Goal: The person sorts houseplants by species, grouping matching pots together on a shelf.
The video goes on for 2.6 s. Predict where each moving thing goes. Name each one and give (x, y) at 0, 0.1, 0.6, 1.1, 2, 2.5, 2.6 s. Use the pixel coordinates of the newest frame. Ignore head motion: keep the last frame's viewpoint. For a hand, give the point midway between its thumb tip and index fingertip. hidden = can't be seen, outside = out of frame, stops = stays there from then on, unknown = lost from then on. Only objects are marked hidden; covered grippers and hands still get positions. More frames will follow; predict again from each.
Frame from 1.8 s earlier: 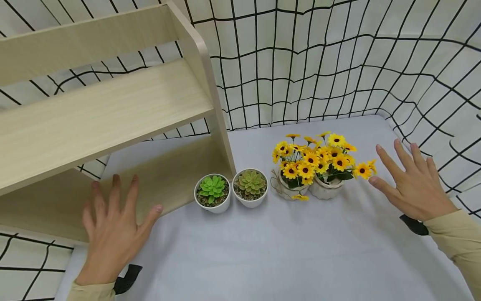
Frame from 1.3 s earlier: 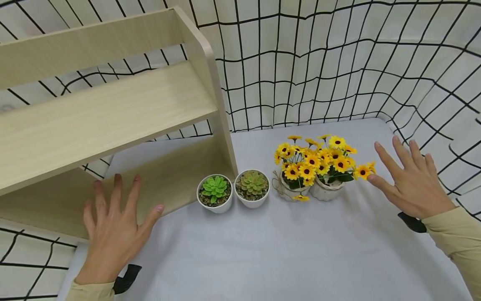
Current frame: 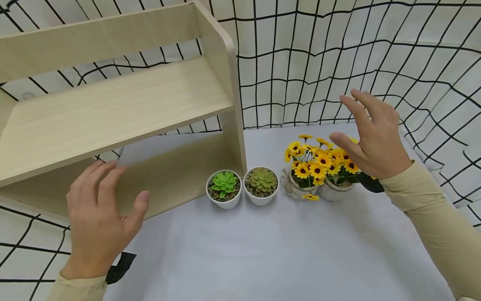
light wooden shelf unit: (131, 130) (131, 130) (131, 130) (131, 130) (130, 131) (137, 131) (144, 129)
left hand: (125, 179) (108, 176) outside outside outside outside outside
right hand: (327, 118) (314, 112) (263, 100) (229, 94) (222, 88) (231, 89) (237, 88)

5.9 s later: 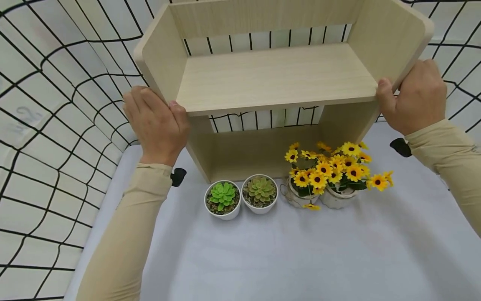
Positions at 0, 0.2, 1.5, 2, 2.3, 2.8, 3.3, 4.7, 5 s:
right hand: (381, 78) (379, 76) (401, 153) (363, 183) (348, 185) (337, 186) (337, 186) (338, 190) (340, 190)

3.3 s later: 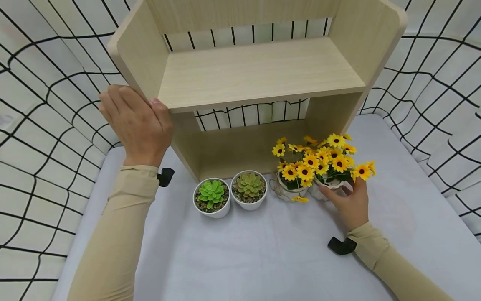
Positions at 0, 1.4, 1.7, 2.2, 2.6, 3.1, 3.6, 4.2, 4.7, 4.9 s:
white pot of yellow sunflowers: (331, 171) (332, 172) (334, 172) (352, 168) (359, 162) (364, 149) (361, 125) (348, 74) (330, 31) (320, 18)
right hand: (323, 179) (324, 182) (326, 182) (341, 182) (351, 176) (356, 160) (359, 137) (353, 92) (340, 42) (330, 28)

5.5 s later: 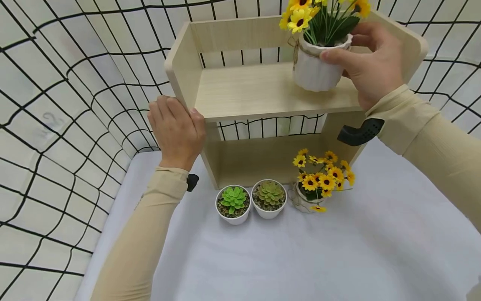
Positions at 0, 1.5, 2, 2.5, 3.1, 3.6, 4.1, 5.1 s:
right hand: (322, 45) (326, 49) (341, 75) (342, 127) (350, 166) (340, 188) (321, 200) (312, 194)

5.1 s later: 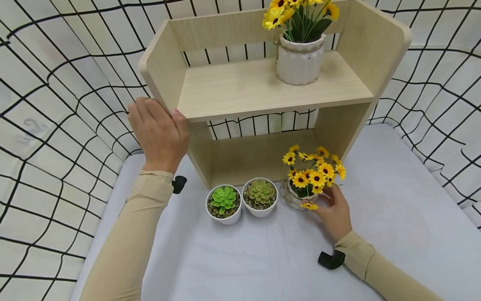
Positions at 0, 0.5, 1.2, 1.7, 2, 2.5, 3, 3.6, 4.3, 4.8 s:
white pot of yellow sunflowers: (304, 181) (305, 181) (305, 181) (308, 185) (311, 184) (315, 177) (321, 163) (324, 147) (333, 100) (320, 61)
right hand: (304, 191) (302, 191) (300, 189) (304, 190) (308, 190) (313, 181) (320, 165) (325, 151) (340, 108) (332, 63)

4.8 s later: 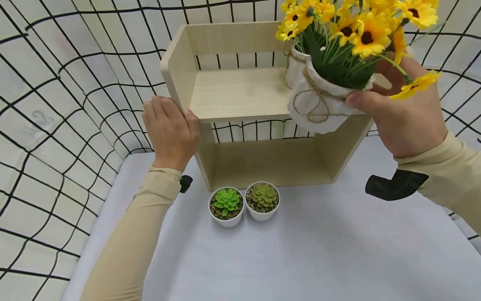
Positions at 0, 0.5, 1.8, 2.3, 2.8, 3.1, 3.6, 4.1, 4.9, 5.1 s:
white pot of yellow sunflowers: (337, 71) (312, 42) (257, 51) (248, 56) stops
right hand: (346, 74) (321, 40) (254, 53) (245, 58) (242, 58) (244, 64) (258, 79) (278, 110) (275, 163) (273, 171)

